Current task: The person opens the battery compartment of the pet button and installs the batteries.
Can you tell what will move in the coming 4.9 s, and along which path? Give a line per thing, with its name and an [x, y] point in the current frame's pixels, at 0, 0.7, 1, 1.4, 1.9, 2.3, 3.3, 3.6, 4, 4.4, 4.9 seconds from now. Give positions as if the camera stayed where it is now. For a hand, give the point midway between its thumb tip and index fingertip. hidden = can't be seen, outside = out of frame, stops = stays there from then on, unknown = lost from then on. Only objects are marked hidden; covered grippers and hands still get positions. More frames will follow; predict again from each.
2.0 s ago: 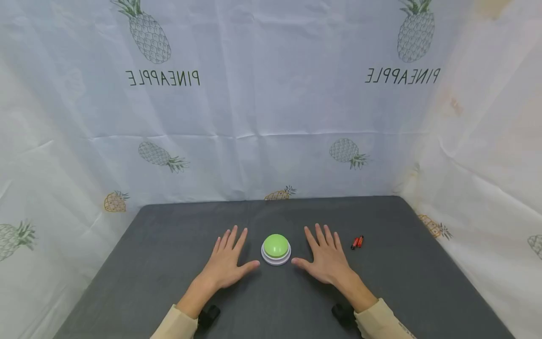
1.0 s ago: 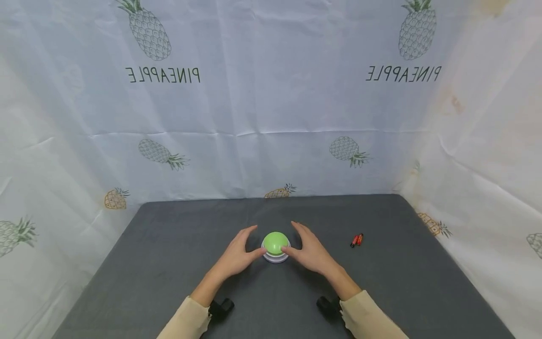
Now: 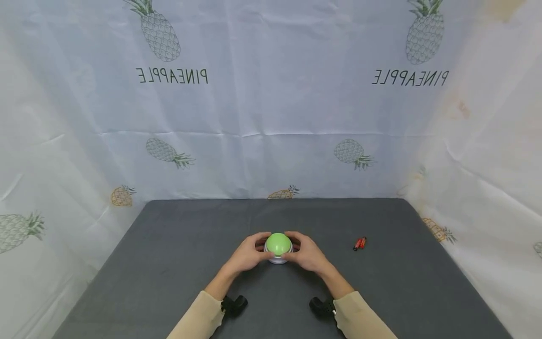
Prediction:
green and white pet button: [279, 247] [280, 240] [282, 235] [283, 233] [285, 233] [285, 230] [284, 232] [287, 230] [287, 229] [284, 233] [279, 225]
left hand: [272, 246] [275, 239] [277, 233] [278, 232] [281, 235] [280, 230] [278, 228] [280, 226] [284, 230] [287, 235] [281, 227]
right hand: [282, 246] [285, 239] [287, 234] [288, 232] [291, 230] [291, 228] [290, 229] [293, 226] [293, 227] [290, 232] [292, 225]

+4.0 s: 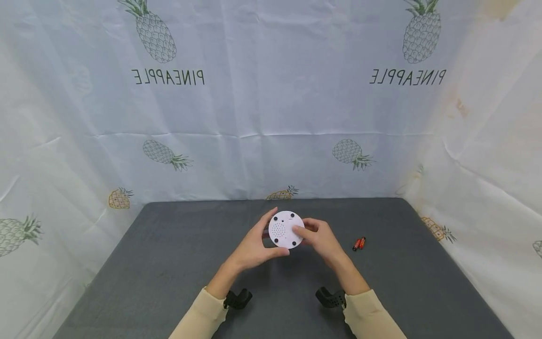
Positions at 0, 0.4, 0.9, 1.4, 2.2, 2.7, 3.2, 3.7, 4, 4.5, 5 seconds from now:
white battery cover: [295, 227] [291, 231] [287, 223] [289, 224] [290, 224] [290, 225] [290, 223] [297, 222] [303, 218] [311, 217] [309, 227]
right hand: [292, 228] [289, 233] [291, 226] [288, 227] [290, 227] [291, 227] [290, 227] [300, 222] [306, 218] [313, 216] [311, 225]

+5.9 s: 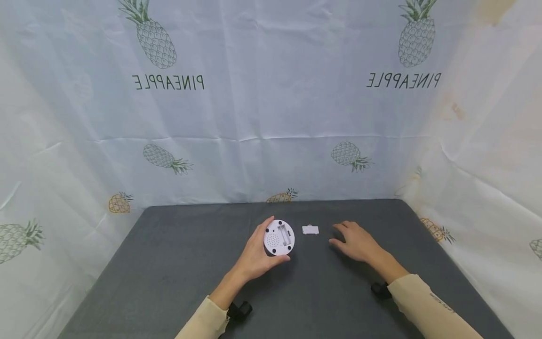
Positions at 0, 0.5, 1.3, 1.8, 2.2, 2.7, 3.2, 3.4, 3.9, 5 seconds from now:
red and black battery: [363, 244] [363, 244] [363, 241] [347, 238] [328, 236] [307, 232] [295, 232] [290, 234] [286, 238] [288, 241]
right hand: [334, 236] [357, 243] [363, 246] [347, 240] [329, 238] [307, 234] [295, 231] [290, 232] [285, 236] [285, 232]

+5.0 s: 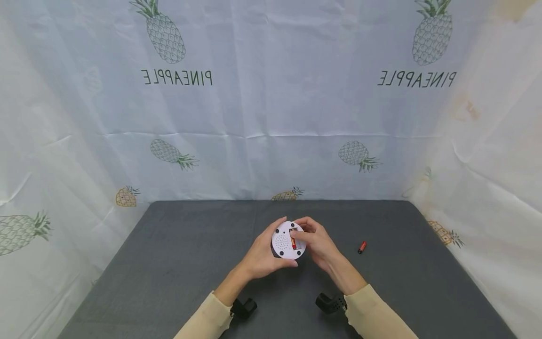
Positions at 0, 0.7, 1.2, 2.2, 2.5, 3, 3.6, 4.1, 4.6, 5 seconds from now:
red and black battery: [362, 248] [362, 248] [362, 248] [362, 248] [362, 248] [363, 245] [351, 245] [330, 244] [313, 239] [308, 238]
right hand: [290, 231] [304, 234] [323, 241] [357, 242] [362, 244] [363, 251] [351, 248] [331, 246] [311, 241] [306, 242]

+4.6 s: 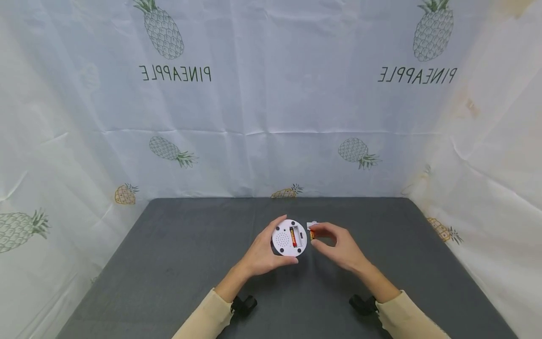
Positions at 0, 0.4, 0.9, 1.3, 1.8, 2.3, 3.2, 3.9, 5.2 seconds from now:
red and black battery: [313, 235] [308, 235] [299, 239] [297, 238] [297, 238] [296, 235] stops
right hand: [311, 238] [306, 239] [299, 244] [296, 246] [295, 248] [299, 240] [302, 228] [314, 218] [316, 229]

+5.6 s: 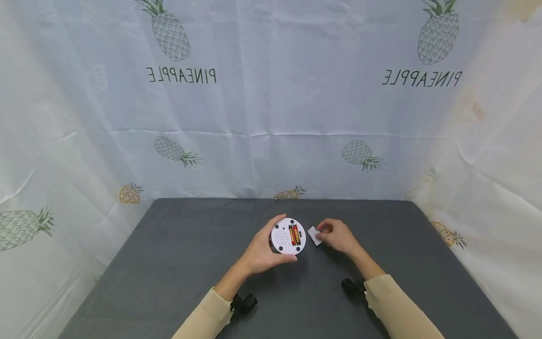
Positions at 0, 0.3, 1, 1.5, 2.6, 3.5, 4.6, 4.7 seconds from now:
white battery cover: [315, 235] [313, 234] [310, 226] [300, 230] [295, 233] [296, 234] [305, 240] [306, 239]
right hand: [318, 235] [317, 235] [314, 226] [305, 231] [299, 234] [299, 233] [301, 238] [301, 238]

